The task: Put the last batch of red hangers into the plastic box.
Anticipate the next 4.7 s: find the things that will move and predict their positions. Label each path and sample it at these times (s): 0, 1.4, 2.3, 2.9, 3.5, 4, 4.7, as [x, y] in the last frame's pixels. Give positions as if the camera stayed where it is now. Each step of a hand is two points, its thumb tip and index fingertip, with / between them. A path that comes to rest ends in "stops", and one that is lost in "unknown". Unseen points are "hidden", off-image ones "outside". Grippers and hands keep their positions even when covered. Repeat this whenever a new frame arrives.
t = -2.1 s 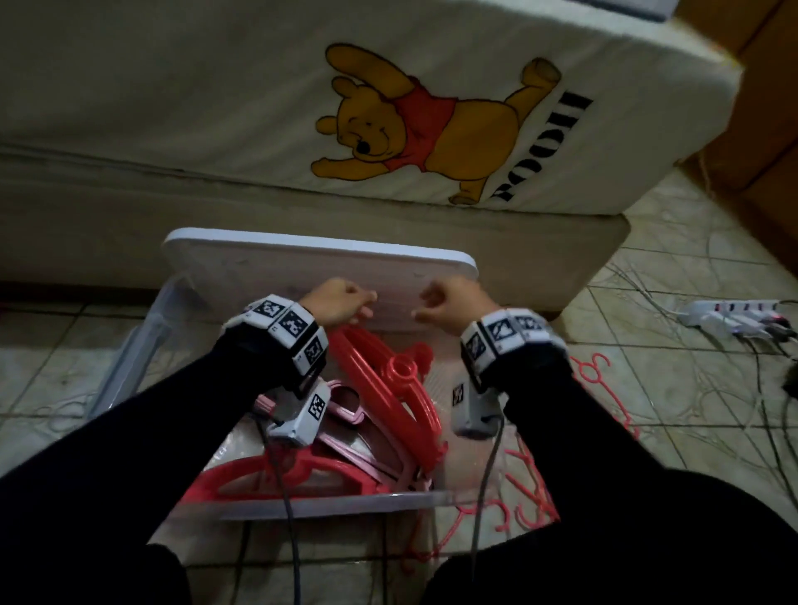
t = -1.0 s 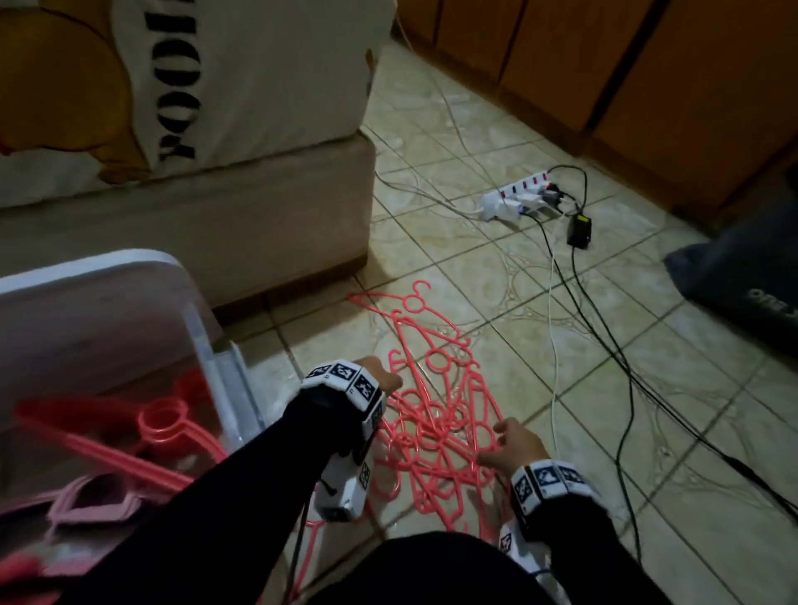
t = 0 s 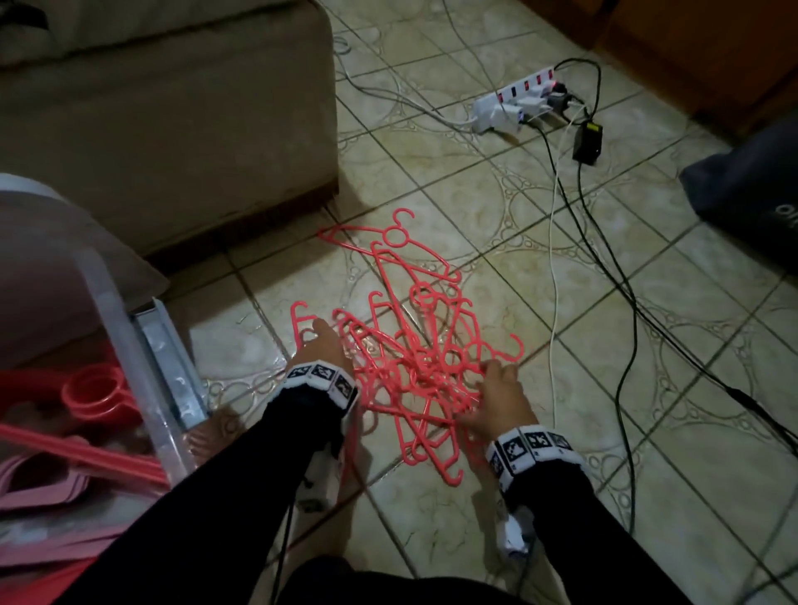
bunch of thin red hangers: [411, 355] [409, 373] [410, 375] [403, 379] [410, 372] [399, 368] [414, 353]
left hand: [342, 361]/[318, 329] [339, 350]/[325, 323] [369, 337]/[298, 326] [328, 352]/[317, 352] [375, 361]/[319, 343] [381, 365]/[323, 347] [409, 369]/[343, 336]
right hand: [451, 416]/[483, 369] [446, 294]/[448, 291] [446, 375]/[485, 357] [465, 370]/[456, 366] [429, 390]/[461, 370] [432, 411]/[469, 400] [442, 389]/[432, 391]

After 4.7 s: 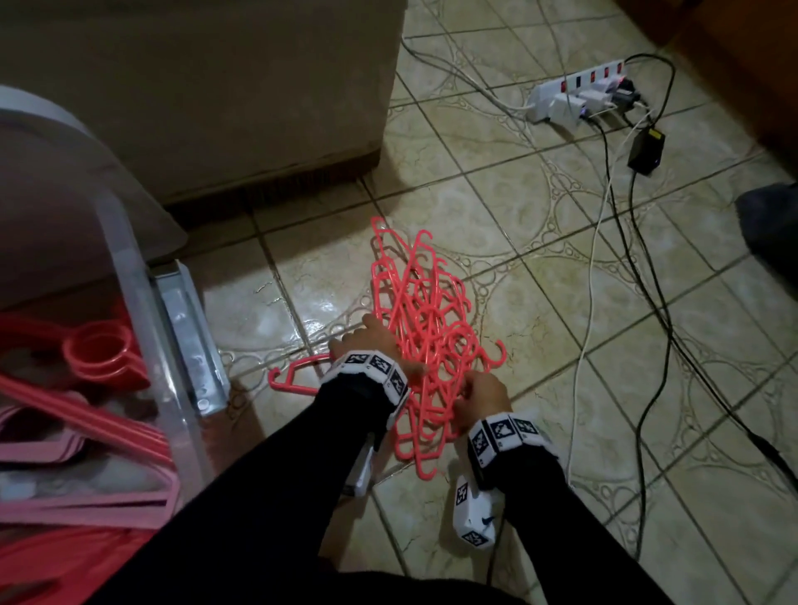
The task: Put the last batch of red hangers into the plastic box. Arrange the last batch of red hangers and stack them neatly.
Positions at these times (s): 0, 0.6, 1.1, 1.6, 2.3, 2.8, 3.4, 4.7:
bunch of thin red hangers: [424, 343] [418, 353] [412, 344] [420, 342] [455, 246] hidden hidden outside
right hand: [461, 394]/[450, 394] [443, 367]/[489, 349] [431, 367]/[462, 345] [444, 368]/[475, 339] [495, 279]/[503, 279] outside outside outside

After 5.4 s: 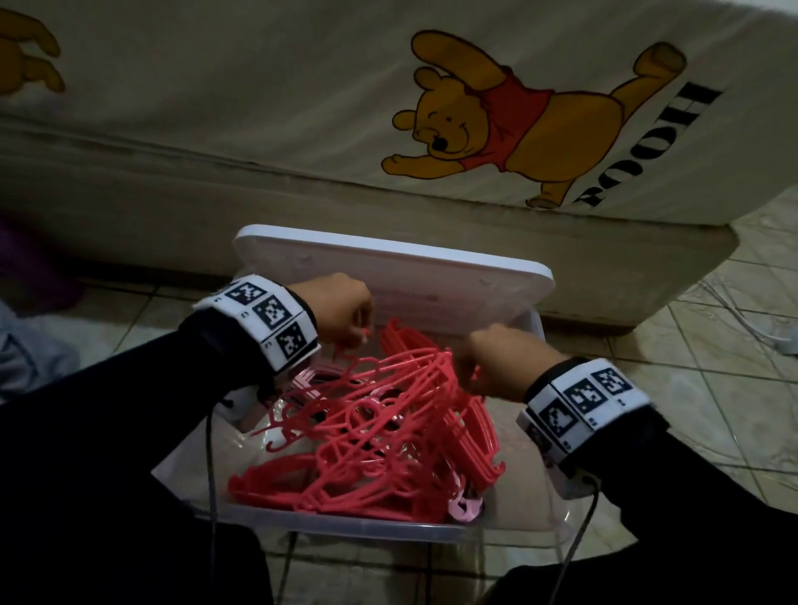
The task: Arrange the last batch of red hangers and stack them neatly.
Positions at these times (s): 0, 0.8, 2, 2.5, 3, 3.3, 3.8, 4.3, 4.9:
bunch of thin red hangers: [374, 424] [380, 433] [395, 432] [399, 440] stops
red plastic hanger: hidden hidden hidden [414, 323] [426, 324] [454, 299] [444, 303] [429, 264] [403, 242]
left hand: [366, 334]/[366, 330] [398, 373]/[408, 371] [365, 376]/[361, 368] [389, 326]/[382, 333] [364, 310]/[373, 318] [350, 309]/[362, 309] [418, 272]/[424, 289] [402, 245]/[416, 254] [386, 214]/[394, 232]
right hand: [466, 380]/[459, 382] [417, 388]/[408, 375] [431, 399]/[419, 399] [469, 327]/[457, 326] [470, 326]/[461, 324] [501, 274]/[491, 277] [484, 280]/[474, 286] [451, 297]/[446, 281] [418, 343]/[415, 335]

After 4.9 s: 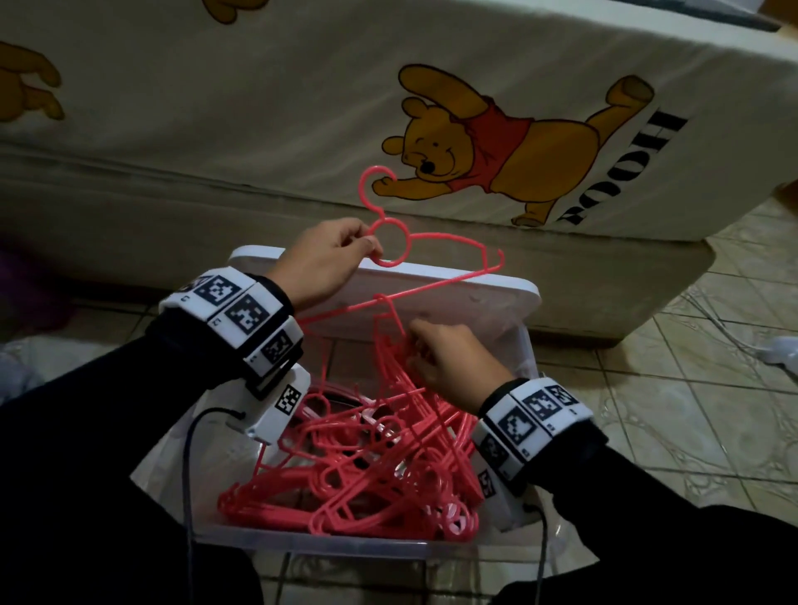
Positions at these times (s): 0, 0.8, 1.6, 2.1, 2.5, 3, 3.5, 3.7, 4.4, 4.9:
red plastic hanger: [393, 262] [370, 257] [401, 250] [402, 253] [399, 242] [374, 230] [365, 208] [382, 226] [400, 251] [432, 275]
red plastic hanger: [405, 355] [436, 349] [437, 282] [438, 265] [464, 287] [421, 353] [468, 265] [469, 276] [473, 306] [475, 286]
left hand: [376, 236]/[384, 253] [359, 226]/[356, 244] [383, 236]/[389, 252] [388, 242]/[398, 258] [400, 212]/[394, 244] [353, 207]/[368, 225] [339, 186]/[359, 205] [360, 204]/[375, 223] [376, 229]/[390, 248] [443, 279]/[438, 279]
right hand: [409, 359]/[406, 351] [447, 337]/[438, 325] [475, 283]/[511, 266] [393, 318]/[415, 305] [439, 339]/[454, 337] [455, 379]/[448, 388] [459, 321]/[464, 275] [441, 332]/[440, 316] [439, 321]/[435, 334] [439, 292]/[427, 302]

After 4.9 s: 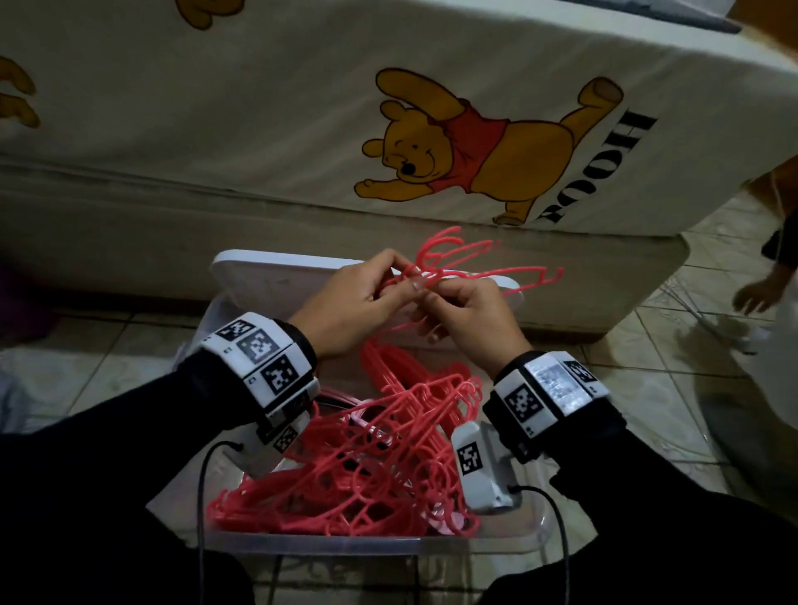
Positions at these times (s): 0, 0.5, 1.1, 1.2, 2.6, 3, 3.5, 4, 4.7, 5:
red plastic hanger: [411, 274] [417, 286] [383, 303] [375, 296] [352, 267] [347, 262] [342, 239] [395, 287] [370, 283] [369, 286]
red plastic hanger: [455, 284] [421, 289] [386, 304] [378, 297] hidden hidden hidden hidden hidden hidden
red plastic hanger: hidden hidden hidden hidden [392, 360] [383, 363] [369, 346] [410, 295] hidden hidden
left hand: [422, 278]/[419, 279] [408, 284]/[398, 284] [381, 282]/[363, 275] [362, 267]/[346, 262] [344, 248]/[331, 254] [335, 238]/[321, 245] [330, 223]/[328, 237] [410, 287]/[400, 291] [361, 260]/[342, 268] [359, 263]/[344, 269]
right hand: [420, 291]/[409, 301] [436, 285]/[444, 280] [435, 312]/[425, 296] [433, 312]/[420, 291] [416, 366]/[403, 341] [408, 380]/[395, 334] [382, 326]/[377, 328] [406, 292]/[401, 296] [405, 400]/[392, 390] [407, 438]/[398, 430]

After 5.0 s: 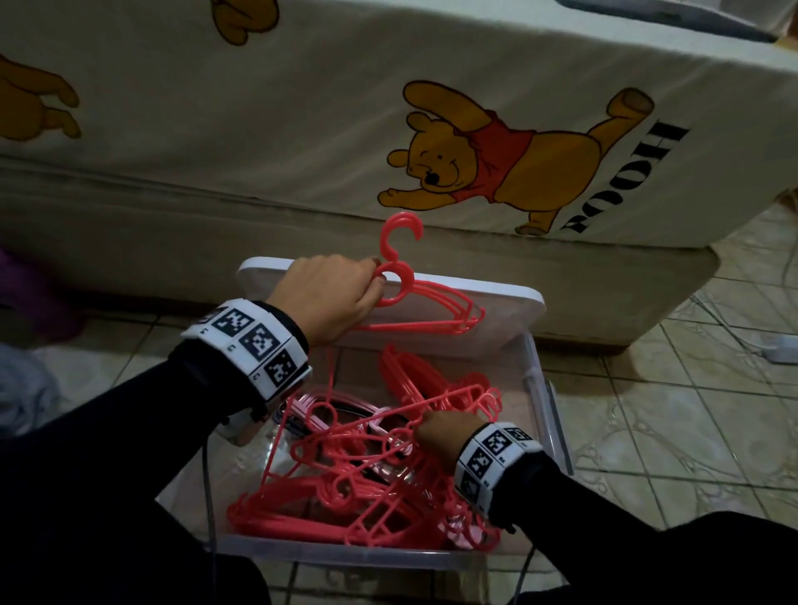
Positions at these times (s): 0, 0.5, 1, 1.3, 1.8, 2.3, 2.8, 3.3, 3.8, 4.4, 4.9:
red plastic hanger: [393, 296] [392, 299] [390, 293] [381, 280] [380, 280] [381, 283] [401, 292] [398, 297] [407, 304] [409, 335] [399, 329]
red plastic hanger: [401, 422] [399, 430] [427, 379] [402, 357] [417, 384] [428, 361] [442, 373] [437, 357] [426, 396] [432, 370] [432, 348]
left hand: [384, 272]/[368, 278] [383, 276]/[369, 278] [384, 272]/[364, 275] [376, 257]/[355, 262] [376, 259]/[354, 266] [376, 262]/[355, 269] [395, 278]/[381, 290] [391, 296]/[384, 293] [410, 312]/[398, 304] [407, 371]/[406, 324] [410, 366]/[395, 322]
right hand: [426, 448]/[416, 439] [424, 465]/[425, 458] [428, 385]/[420, 381] [424, 357]/[411, 356] [430, 376]/[416, 376] [436, 348]/[423, 342] [439, 356]/[427, 358] [429, 345]/[425, 342] [417, 395]/[399, 394] [415, 367]/[408, 361] [415, 354]/[412, 351]

